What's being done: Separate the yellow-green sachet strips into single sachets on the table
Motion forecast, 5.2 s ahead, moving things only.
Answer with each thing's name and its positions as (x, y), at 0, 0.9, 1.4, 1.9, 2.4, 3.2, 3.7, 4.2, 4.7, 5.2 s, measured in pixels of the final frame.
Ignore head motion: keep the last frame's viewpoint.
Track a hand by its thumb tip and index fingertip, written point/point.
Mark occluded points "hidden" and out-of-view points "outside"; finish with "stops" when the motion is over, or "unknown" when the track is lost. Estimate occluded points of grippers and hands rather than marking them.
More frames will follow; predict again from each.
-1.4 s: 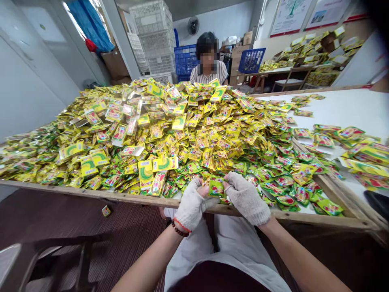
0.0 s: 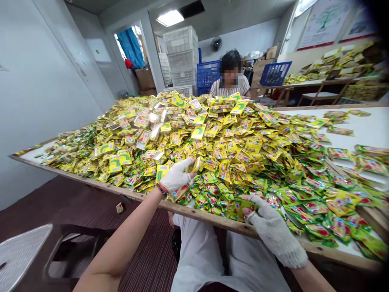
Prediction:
yellow-green carton: (193, 166) (227, 202) (233, 208) (234, 206) (238, 208) outside hidden hidden hidden hidden
yellow carton with red print and open flap: (179, 192) (179, 192) (179, 192) (179, 192) (179, 192) (179, 192) (179, 192) (179, 192) (194, 190) (220, 204)
bunch of yellow-green sachets: hidden hidden hidden hidden hidden hidden (236, 200) (235, 196) (246, 200) (235, 200)
left hand: (196, 175)/(199, 164) (220, 210)/(226, 190) (224, 216)/(232, 197) (226, 214)/(234, 193) (238, 218)/(238, 199) (210, 175)/(212, 169) (232, 194)/(233, 189) (231, 193)/(228, 187) (196, 198)/(194, 179) (216, 215)/(219, 191)
right hand: (244, 207)/(241, 197) (250, 199)/(250, 193) (248, 202)/(243, 200) (249, 203)/(248, 204) (244, 216)/(249, 229) (257, 184)/(253, 178) (248, 202)/(254, 209) (241, 197)/(241, 201) (245, 196)/(243, 191) (238, 197)/(237, 194)

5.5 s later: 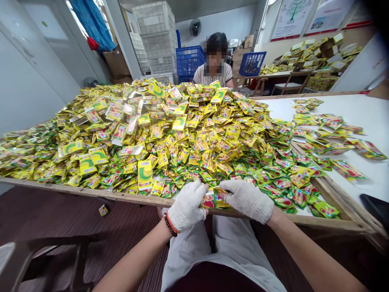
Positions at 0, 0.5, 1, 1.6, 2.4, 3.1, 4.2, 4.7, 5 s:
yellow carton with red print and open flap: (208, 200) (213, 195) (215, 196) (216, 200) outside outside stops
yellow carton with green arc: (145, 174) (145, 174) (145, 174) (145, 174) (145, 174) (145, 174) (145, 174) (145, 174) (137, 170)
bunch of yellow-green sachets: hidden hidden hidden hidden hidden (221, 173) (224, 186) (214, 189) (221, 188)
left hand: (206, 209)/(209, 187) (208, 204)/(211, 181) (211, 205)/(214, 181) (216, 197)/(213, 195) (223, 172)/(228, 169) (211, 177)/(204, 172) (214, 178)/(210, 183) (208, 183)/(203, 182) (151, 170)/(135, 156)
right hand: (222, 192)/(222, 196) (220, 188)/(218, 189) (221, 199)/(218, 203) (222, 200)/(225, 208) (248, 164)/(250, 166) (237, 172)/(237, 169) (231, 183)/(233, 176) (220, 185)/(219, 180) (222, 186)/(222, 180)

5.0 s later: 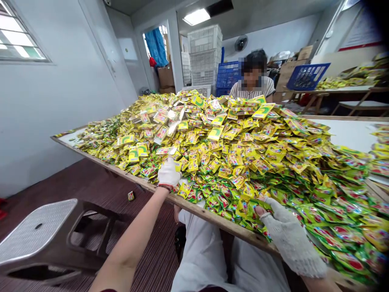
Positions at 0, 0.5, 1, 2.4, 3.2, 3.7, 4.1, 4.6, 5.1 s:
yellow carton with green arc: (171, 168) (225, 192) (233, 209) (243, 212) (243, 213) (243, 212) (243, 222) (249, 221) outside
bunch of yellow-green sachets: (255, 210) (247, 210) (256, 216) (258, 212) hidden hidden hidden hidden hidden
left hand: (183, 171)/(173, 155) (224, 201)/(219, 170) (228, 218)/(232, 198) (237, 222)/(242, 202) (247, 223)/(246, 205) (243, 214)/(238, 199) (246, 222)/(239, 208) (244, 209)/(237, 200) (252, 190)/(245, 185)
right hand: (257, 208)/(257, 201) (250, 203)/(243, 200) (262, 210)/(260, 207) (258, 219)/(251, 219) (257, 222)/(248, 215) (264, 218)/(256, 215) (260, 230)/(252, 232) (274, 222)/(278, 236) (270, 209)/(276, 207)

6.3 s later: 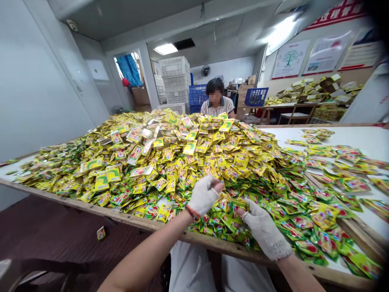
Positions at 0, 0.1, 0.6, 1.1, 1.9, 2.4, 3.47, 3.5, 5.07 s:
yellow carton with white flap: (190, 147) (190, 147) (208, 198) (215, 213) (226, 222) (224, 224) outside outside hidden
bunch of yellow-green sachets: (238, 209) (240, 209) (244, 207) (234, 213) (238, 221) hidden hidden hidden hidden
left hand: (221, 182)/(218, 181) (208, 163)/(201, 157) (200, 202)/(204, 193) (214, 223)/(214, 199) (220, 231)/(222, 211) (228, 232)/(223, 210) (219, 201)/(218, 201) (221, 201)/(219, 199) (219, 213)/(214, 215)
right hand: (236, 208)/(235, 202) (236, 208)/(237, 202) (245, 206)/(242, 201) (235, 207)/(233, 205) (240, 220)/(239, 226) (231, 228)/(237, 243) (254, 199)/(251, 202) (254, 199)/(250, 202) (228, 211)/(226, 205)

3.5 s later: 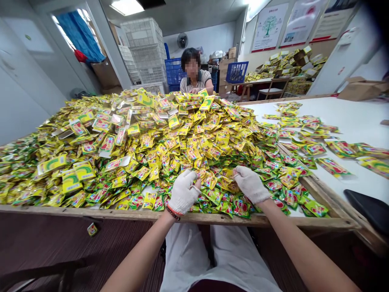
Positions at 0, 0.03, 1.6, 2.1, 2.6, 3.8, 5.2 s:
yellow carton with red print and open flap: (118, 163) (118, 163) (118, 163) (118, 163) (118, 160) (205, 199) (208, 200)
bunch of yellow-green sachets: hidden hidden (209, 188) (213, 196) hidden (215, 191) hidden
left hand: (202, 181)/(201, 181) (203, 181)/(202, 179) (202, 193)/(198, 195) (179, 186)/(177, 186) (125, 169)/(115, 163) (205, 209)/(202, 191) (207, 204)/(204, 194)
right hand: (234, 173)/(232, 176) (234, 173)/(231, 176) (211, 188)/(209, 183) (210, 195)/(211, 191) unknown

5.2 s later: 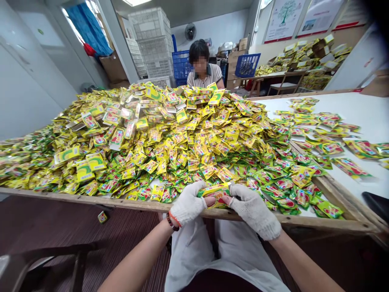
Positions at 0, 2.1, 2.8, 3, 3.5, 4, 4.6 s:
yellow carton with green arc: (96, 161) (122, 165) (189, 191) (194, 193) (200, 197) (205, 198) (207, 198)
bunch of yellow-green sachets: hidden (230, 188) (211, 187) (210, 192) (211, 193) (213, 195) hidden
left hand: (216, 199)/(211, 189) (122, 171)/(120, 171) (187, 201)/(183, 183) (189, 204)/(190, 184) (195, 204)/(198, 186) (199, 203)/(201, 183) (204, 203)/(205, 183)
right hand: (225, 195)/(232, 202) (228, 188)/(231, 183) (209, 186)/(213, 179) (208, 189)/(209, 183) (207, 189)/(207, 187) (212, 193)/(209, 189) (209, 198)/(211, 205)

